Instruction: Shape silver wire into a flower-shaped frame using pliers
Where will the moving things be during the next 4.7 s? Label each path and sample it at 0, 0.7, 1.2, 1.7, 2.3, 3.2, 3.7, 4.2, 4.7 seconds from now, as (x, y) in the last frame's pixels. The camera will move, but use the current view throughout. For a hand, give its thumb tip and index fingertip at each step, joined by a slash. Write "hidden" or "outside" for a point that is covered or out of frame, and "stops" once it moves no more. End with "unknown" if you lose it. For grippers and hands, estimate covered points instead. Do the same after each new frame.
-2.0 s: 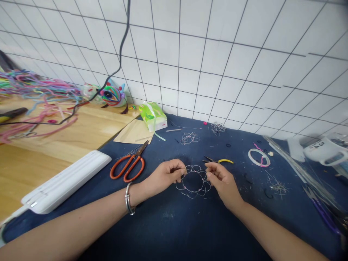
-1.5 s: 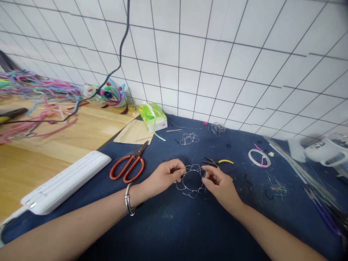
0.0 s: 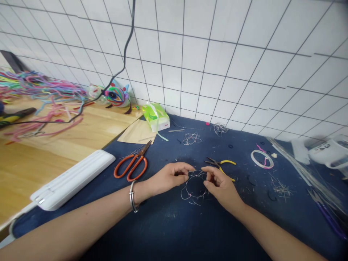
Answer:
silver wire flower frame: (196, 186) (195, 187) (193, 183) (193, 188) (193, 193) (191, 183) (194, 183) (195, 173) (190, 159)
left hand: (188, 179)/(196, 173) (188, 177)/(192, 175) (189, 175)/(193, 172) (189, 178)/(193, 170) (190, 180)/(188, 181) (190, 171)/(185, 171) (190, 173)/(190, 172) (186, 166)/(186, 163) (179, 157)/(179, 154)
right hand: (207, 183)/(203, 170) (208, 178)/(205, 170) (208, 178)/(206, 171) (209, 173)/(207, 171) (207, 178)/(204, 175) (204, 181)/(200, 178) (206, 179)/(203, 178) (208, 179)/(205, 167) (219, 170)/(217, 161)

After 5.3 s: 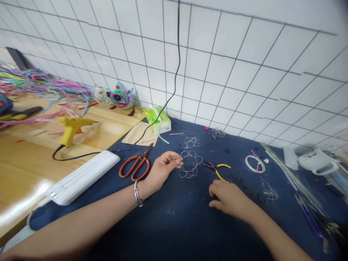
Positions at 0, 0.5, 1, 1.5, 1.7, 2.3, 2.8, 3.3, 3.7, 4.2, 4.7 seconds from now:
silver wire flower frame: (189, 164) (190, 165) (192, 171) (190, 171) (190, 172) (190, 171) (188, 167) (190, 172) (192, 169) (192, 170) (192, 175)
left hand: (181, 160)/(181, 158) (180, 161)/(181, 159) (183, 164)/(184, 163) (183, 164)/(184, 164) (183, 164)/(184, 164) (183, 163)/(182, 164) (180, 159)/(180, 159) (184, 163)/(184, 164) (184, 166)/(186, 161) (185, 169)/(187, 168) (186, 173)/(189, 173)
right hand: (213, 204)/(214, 200) (214, 200)/(214, 203) (204, 173)/(202, 172) (200, 170)/(197, 174) (202, 167)/(198, 172) (202, 169)/(200, 172) (204, 176)/(200, 174) (195, 186)/(191, 187) (197, 182)/(193, 183) (197, 182)/(193, 181) (197, 185)/(196, 163)

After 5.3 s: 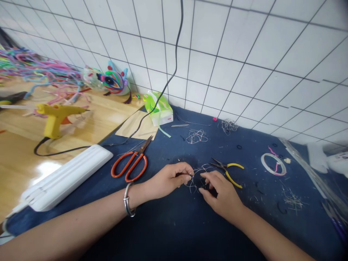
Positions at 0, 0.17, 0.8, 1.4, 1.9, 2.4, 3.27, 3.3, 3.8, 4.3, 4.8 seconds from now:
left hand: (190, 178)/(193, 178) (190, 179)/(193, 178) (191, 181)/(194, 178) (189, 182)/(195, 171) (193, 190)/(195, 189) (196, 185)/(198, 182) (194, 180)/(195, 181) (195, 180)/(195, 181) (196, 177)/(197, 179) (192, 171)/(193, 175) (190, 169)/(190, 174)
right hand: (205, 189)/(201, 179) (206, 189)/(200, 178) (204, 189)/(201, 187) (205, 189)/(200, 183) (204, 192)/(198, 184) (205, 194)/(200, 177) (212, 185)/(205, 184) (212, 185)/(205, 184) (211, 188)/(203, 186) (215, 185)/(210, 179) (218, 180)/(215, 178)

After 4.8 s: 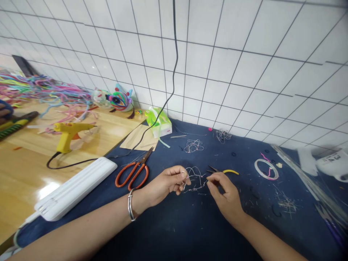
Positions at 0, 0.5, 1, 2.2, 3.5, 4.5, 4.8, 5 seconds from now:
silver wire flower frame: (195, 179) (196, 188) (196, 179) (202, 161) (191, 174) (194, 183) (191, 179) (190, 176)
left hand: (187, 174)/(187, 179) (191, 180)/(191, 182) (186, 170)/(188, 162) (193, 157)/(193, 161) (184, 160)/(187, 163) (192, 173)/(199, 170) (190, 170)/(196, 170) (188, 167)/(193, 168)
right hand: (212, 184)/(208, 181) (203, 186)/(201, 176) (207, 169)/(204, 164) (217, 156)/(214, 151) (204, 165)/(207, 163) (202, 170)/(200, 173) (201, 170)/(198, 171) (205, 165)/(202, 166)

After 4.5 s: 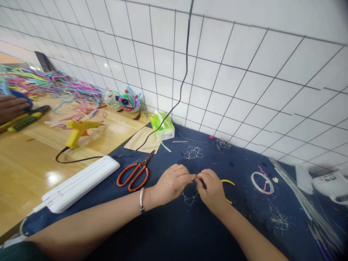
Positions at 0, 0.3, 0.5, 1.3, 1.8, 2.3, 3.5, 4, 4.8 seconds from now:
silver wire flower frame: (191, 191) (188, 186) (187, 184) (193, 175) (193, 174) (195, 167) (193, 169) (196, 173) (201, 174)
left hand: (189, 181)/(196, 179) (188, 178)/(194, 178) (187, 175)/(191, 176) (187, 182)/(193, 181) (189, 173)/(190, 172) (189, 172)/(187, 174) (189, 175)/(188, 177) (192, 180)/(190, 182) (193, 179)/(196, 176)
right hand: (199, 179)/(197, 181) (198, 179)/(196, 179) (202, 175)/(199, 175) (202, 175)/(201, 178) (201, 180)/(197, 179) (198, 188)/(191, 182) (209, 176)/(209, 167) (210, 169)/(204, 171) (208, 172)/(205, 174)

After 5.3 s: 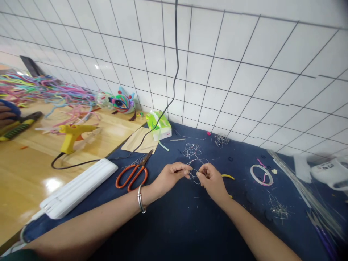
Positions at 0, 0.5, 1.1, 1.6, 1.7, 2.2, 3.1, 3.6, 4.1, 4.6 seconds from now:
silver wire flower frame: (196, 170) (194, 165) (194, 170) (193, 166) stops
left hand: (189, 171)/(192, 170) (186, 166)/(189, 165) (186, 169)/(190, 169) (187, 169)/(189, 167) (186, 168)/(188, 166) stops
right hand: (200, 174)/(200, 174) (199, 179)/(203, 157) (194, 181)/(199, 165) (197, 178)/(201, 163) (199, 176)/(201, 166) (205, 171)/(205, 165) (202, 176)/(204, 166) (202, 171)/(198, 168) (202, 169)/(198, 167) (202, 170)/(199, 170)

